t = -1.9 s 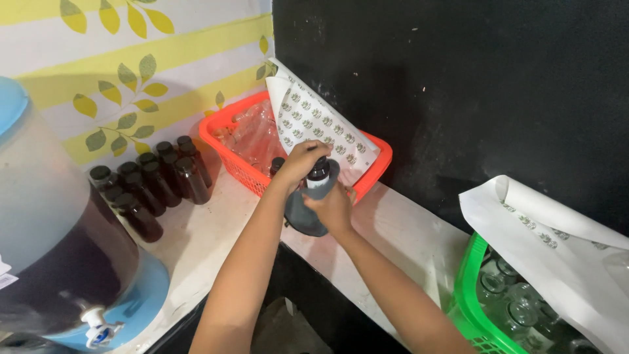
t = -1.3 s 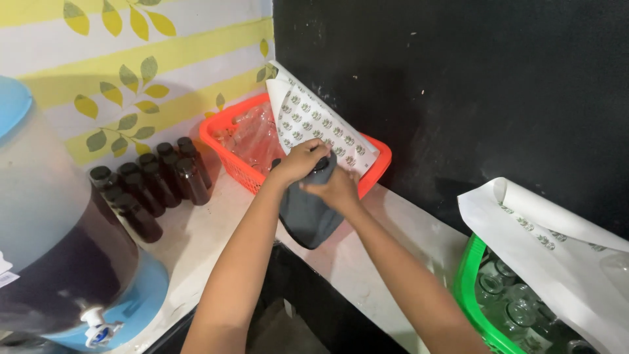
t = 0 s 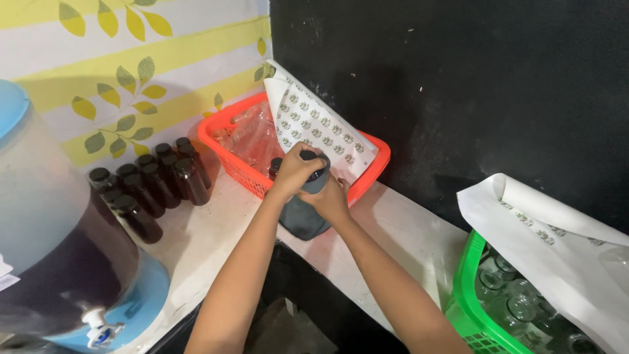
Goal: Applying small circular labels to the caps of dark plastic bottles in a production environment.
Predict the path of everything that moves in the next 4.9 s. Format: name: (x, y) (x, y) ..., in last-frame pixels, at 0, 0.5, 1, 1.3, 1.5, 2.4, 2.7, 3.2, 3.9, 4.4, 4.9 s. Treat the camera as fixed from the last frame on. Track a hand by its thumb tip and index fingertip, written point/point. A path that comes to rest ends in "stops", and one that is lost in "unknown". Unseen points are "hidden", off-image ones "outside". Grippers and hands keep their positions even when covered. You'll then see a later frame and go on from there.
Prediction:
dark bottle with white label: (314, 180) (347, 182) (378, 203) (360, 189) (350, 183) (343, 175) (339, 185) (330, 169) (330, 176) stops
dark gray cloth: (304, 215) (304, 212) (322, 227) (322, 225) (315, 224) (332, 231) (328, 225) (326, 218) (318, 215) stops
left hand: (329, 164)/(320, 156) (367, 178)/(342, 163) (394, 202)/(373, 186) (379, 185)/(353, 174) (369, 176)/(344, 166) (360, 167)/(332, 159) (358, 163)/(335, 154) (348, 158)/(328, 149) (344, 149)/(344, 151) (343, 153)/(344, 155) (341, 149)/(340, 151)
right hand: (291, 193)/(315, 168) (319, 209)/(334, 189) (324, 220)/(343, 197) (366, 263)/(386, 234) (375, 273)/(395, 242) (323, 210)/(351, 176) (320, 215)/(346, 183) (313, 187)/(340, 155) (313, 197)/(341, 163) (311, 191)/(344, 159) (314, 202)/(343, 173)

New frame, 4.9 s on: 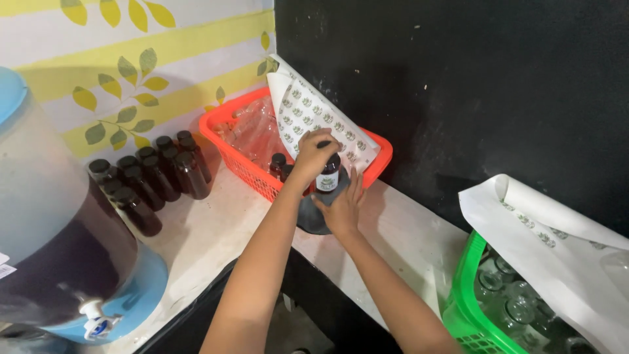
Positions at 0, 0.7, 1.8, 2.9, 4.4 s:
right hand: (314, 201)/(344, 172) (310, 204)/(341, 181) (308, 198)/(336, 154) (309, 197)/(333, 163) (307, 193)/(334, 161)

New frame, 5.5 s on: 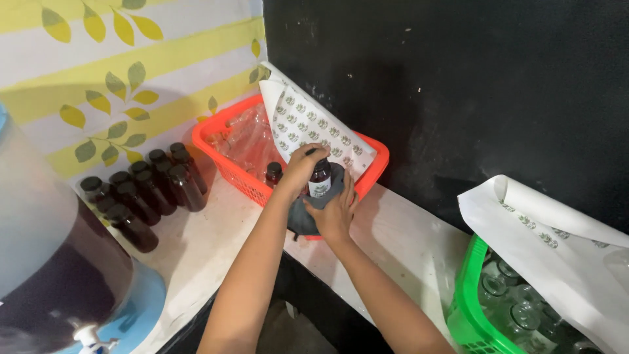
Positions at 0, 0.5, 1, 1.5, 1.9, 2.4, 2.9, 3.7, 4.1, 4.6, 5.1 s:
dark bottle with white label: (319, 181) (321, 177) (321, 176) (320, 184) (321, 176) (320, 174) (321, 168) (317, 184) (318, 177) (318, 184) (317, 177)
dark gray cloth: (306, 214) (307, 213) (307, 210) (308, 219) (317, 216) (317, 215) (318, 214) (313, 224) (315, 221) (306, 220) (310, 217)
right hand: (305, 205)/(340, 174) (303, 193)/(340, 165) (302, 194)/(339, 159) (303, 206)/(336, 170) (302, 194)/(322, 164) (306, 189)/(320, 170) (302, 186)/(315, 167) (302, 213)/(323, 184) (298, 201)/(325, 167) (299, 205)/(327, 184) (299, 197)/(326, 166)

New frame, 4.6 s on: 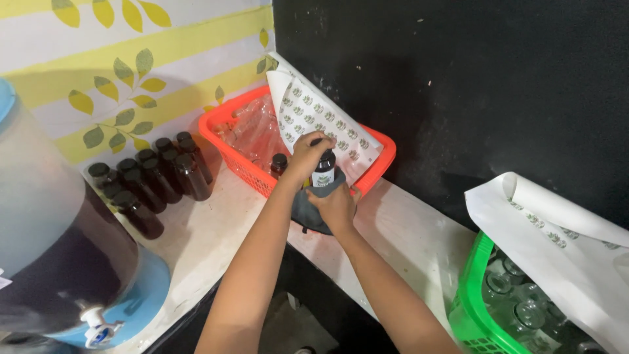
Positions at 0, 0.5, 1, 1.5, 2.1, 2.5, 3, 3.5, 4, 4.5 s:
dark bottle with white label: (323, 173) (323, 165) (322, 176) (323, 163) (323, 164) (324, 159) (323, 167) (323, 163) (322, 168) (323, 174)
right hand: (303, 193)/(332, 173) (304, 185)/(332, 155) (309, 201)/(337, 173) (300, 181)/(331, 144) (302, 186)/(330, 151) (303, 173)/(328, 148) (308, 188)/(326, 152) (305, 173)/(327, 161) (304, 190)/(328, 160) (307, 205)/(333, 181)

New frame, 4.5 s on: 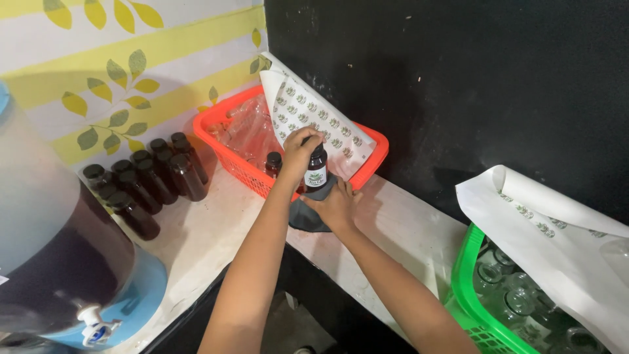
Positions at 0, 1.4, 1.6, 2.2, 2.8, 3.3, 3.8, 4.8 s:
dark bottle with white label: (316, 171) (315, 159) (316, 163) (316, 172) (316, 156) (317, 157) (318, 157) (315, 161)
dark gray cloth: (309, 212) (311, 201) (310, 203) (310, 209) (317, 198) stops
right hand: (300, 202)/(326, 179) (295, 176)/(321, 147) (295, 179)/(326, 155) (300, 201)/(334, 180) (292, 170)/(305, 138) (318, 163)/(317, 143) (310, 173)/(312, 146) (322, 158)/(320, 158)

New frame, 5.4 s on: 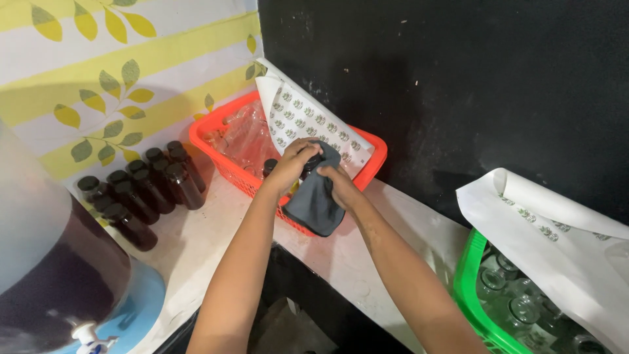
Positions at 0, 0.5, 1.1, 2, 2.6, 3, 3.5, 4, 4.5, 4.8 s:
dark bottle with white label: (311, 165) (312, 158) (313, 155) (311, 169) (310, 176) (308, 166) (311, 175) (309, 180) (308, 169) (310, 164)
dark gray cloth: (314, 199) (306, 205) (306, 202) (307, 209) (314, 211) (310, 210) (308, 213) (321, 223) (305, 207) (308, 208)
right hand: (315, 167)/(316, 158) (287, 163)/(308, 141) (291, 172)/(316, 144) (298, 194)/(323, 169) (299, 210)/(325, 192) (287, 186)/(311, 154) (292, 201)/(318, 174) (302, 218)/(321, 193) (287, 187)/(311, 152) (285, 182)/(310, 151)

